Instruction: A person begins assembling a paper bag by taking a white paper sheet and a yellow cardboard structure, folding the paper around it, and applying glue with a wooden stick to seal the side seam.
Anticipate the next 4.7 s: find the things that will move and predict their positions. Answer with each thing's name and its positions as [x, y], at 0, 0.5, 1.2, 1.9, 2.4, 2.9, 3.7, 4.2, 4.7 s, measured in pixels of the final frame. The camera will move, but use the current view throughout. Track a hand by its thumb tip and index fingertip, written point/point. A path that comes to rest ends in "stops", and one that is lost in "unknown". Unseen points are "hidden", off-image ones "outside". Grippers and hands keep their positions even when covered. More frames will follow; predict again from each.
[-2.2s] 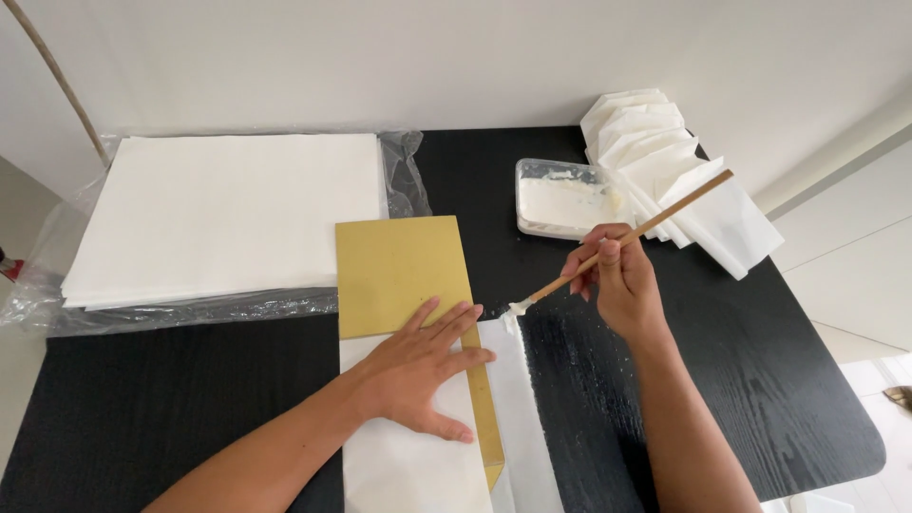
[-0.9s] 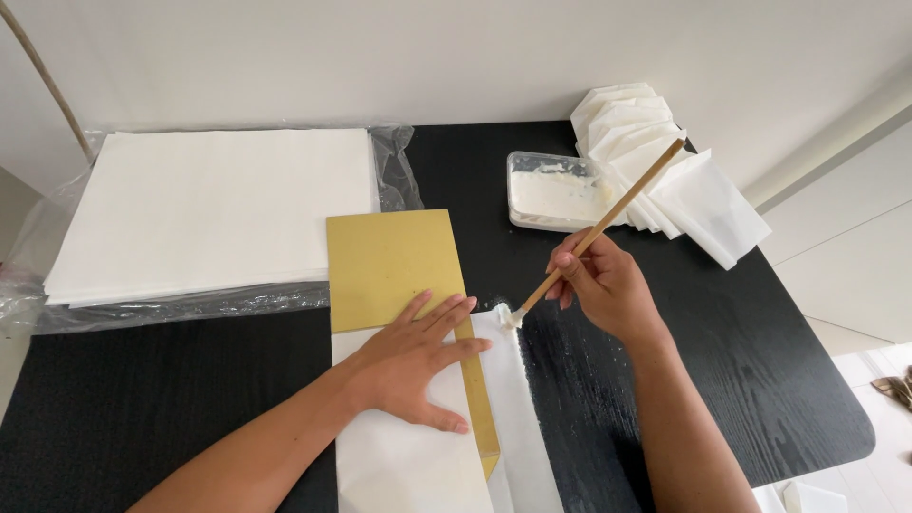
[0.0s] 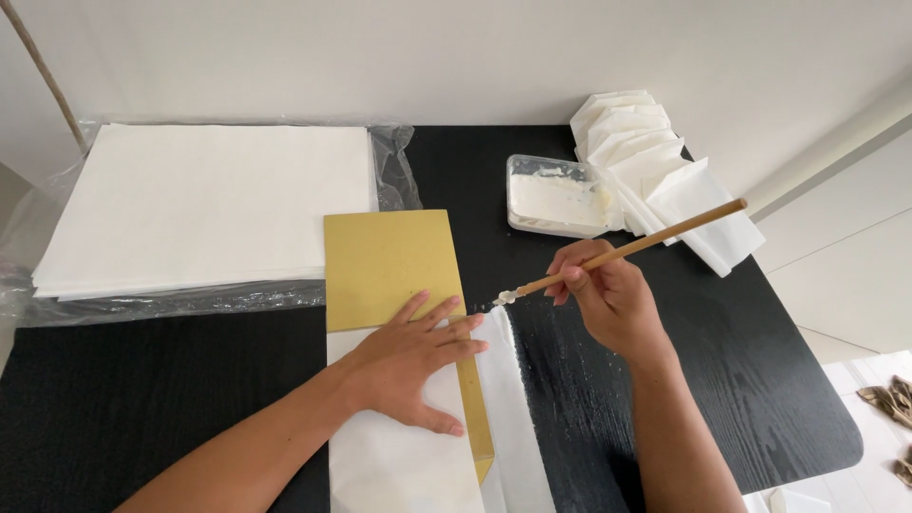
wooden glue stick: [621, 252] [589, 261] [614, 248] [633, 243] [582, 260] [593, 249] [579, 259] [603, 248] [600, 256]
right hand: [567, 269]/[562, 275] [546, 286]/[541, 299] [563, 270]/[553, 279] [585, 261]/[574, 271] [557, 283]/[553, 301] [554, 275]/[550, 294] [550, 280]/[551, 294] [553, 266]/[549, 275] [555, 279]/[548, 297]

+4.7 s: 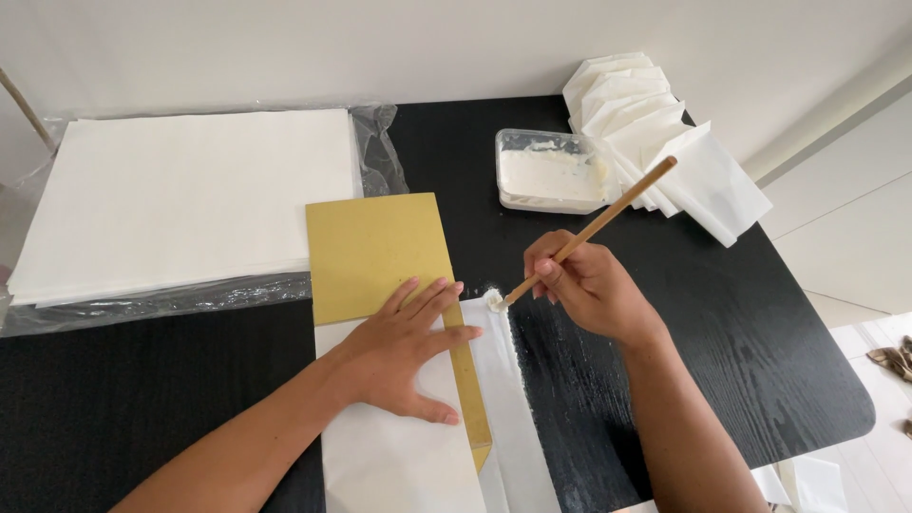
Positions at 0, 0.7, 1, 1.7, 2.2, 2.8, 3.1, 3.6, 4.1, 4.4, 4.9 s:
wooden glue stick: [586, 234] [595, 221] [600, 222] [595, 231] [595, 232] [550, 265] [583, 224] [669, 203] [715, 195] [740, 197] [692, 448]
right hand: [539, 261]/[534, 279] [566, 243]/[553, 264] [554, 245]/[543, 256] [546, 253]/[538, 263] [545, 255]/[535, 265] [527, 283]/[537, 305] [544, 249]/[539, 262] [628, 186]/[621, 185] [690, 168]/[671, 179] [748, 177]/[710, 187] [610, 412]/[597, 405]

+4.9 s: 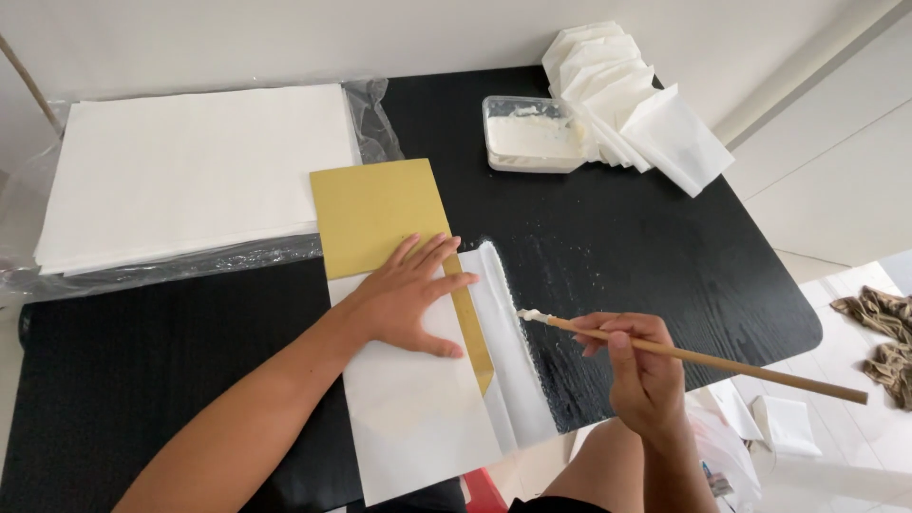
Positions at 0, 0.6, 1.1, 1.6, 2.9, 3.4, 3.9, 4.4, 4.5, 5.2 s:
wooden glue stick: [687, 356] [656, 354] [635, 343] [644, 333] [658, 307] [622, 326] [756, 220] [646, 95] [642, 83] [618, 86]
right hand: [614, 334]/[602, 329] [588, 339]/[573, 337] [571, 331]/[560, 328] [583, 310]/[567, 304] [599, 321]/[576, 323] [582, 353]/[561, 381] [688, 216]/[660, 224] [606, 93]/[598, 95] [600, 84]/[594, 87] [579, 86]/[572, 95]

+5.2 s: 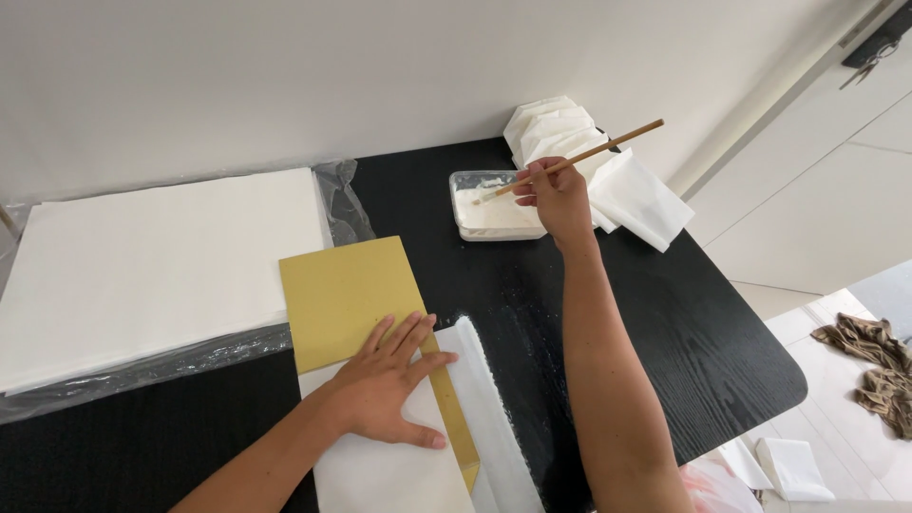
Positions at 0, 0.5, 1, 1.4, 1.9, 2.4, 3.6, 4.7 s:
wooden glue stick: [570, 161] [580, 163] [617, 158] [628, 153] [669, 261] [701, 509] outside [668, 499]
left hand: [448, 442]/[458, 358] [447, 441]/[459, 360] [453, 425]/[460, 360] [444, 389]/[454, 356] [427, 378]/[409, 386] [446, 434]/[435, 352] [444, 448]/[435, 352] [442, 412]/[430, 356]
right hand: [534, 163]/[528, 171] [547, 166]/[541, 172] [575, 161]/[569, 164] [590, 151]/[581, 159] [610, 265]/[599, 279] [599, 488]/[592, 486] [604, 497]/[580, 490] [586, 487]/[564, 482]

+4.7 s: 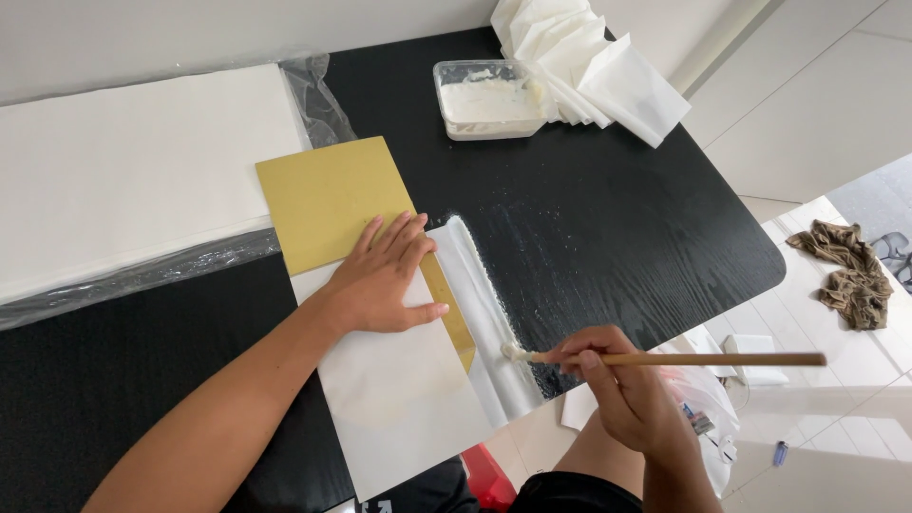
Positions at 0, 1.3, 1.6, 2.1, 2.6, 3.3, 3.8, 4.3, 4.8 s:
wooden glue stick: [663, 359] [682, 330] [665, 352] [746, 381] [695, 430] [598, 257] [538, 208] [572, 237] [626, 320]
right hand: [586, 356]/[564, 354] [611, 353]/[583, 365] [592, 358]/[564, 364] [640, 386]/[627, 381] [590, 425]/[593, 394] [530, 251]/[527, 252] [493, 216]/[490, 222] [525, 256]/[516, 265] [559, 336]/[550, 343]

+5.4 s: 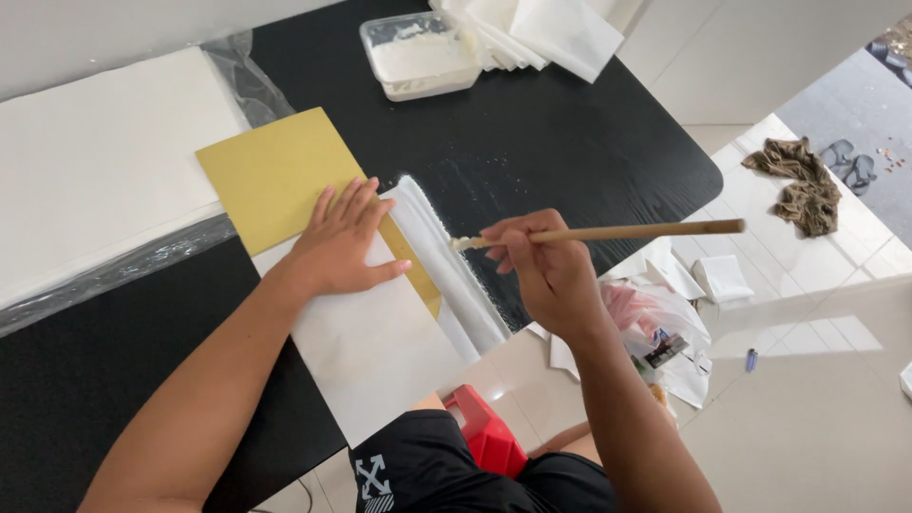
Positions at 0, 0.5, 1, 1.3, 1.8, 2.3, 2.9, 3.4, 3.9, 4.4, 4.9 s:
wooden glue stick: [597, 234] [502, 168] [530, 192] [564, 236] [548, 242] [572, 29] [485, 82] stops
left hand: [407, 268]/[390, 207] [410, 272]/[387, 209] [411, 270]/[388, 207] [410, 269]/[389, 208] [409, 265]/[389, 206] [410, 264]/[386, 199] [410, 264]/[384, 198] [415, 262]/[390, 192] [413, 263]/[389, 192] [415, 262]/[393, 194] [406, 238]/[389, 195]
right hand: [508, 234]/[498, 236] [445, 170]/[437, 172] [475, 208]/[468, 217] [504, 255]/[499, 259] [520, 289]/[521, 296] [511, 9]/[508, 7] [500, 184]/[507, 184] [533, 366]/[506, 357] [491, 355]/[490, 363] [487, 340]/[492, 359] [479, 332]/[482, 356]

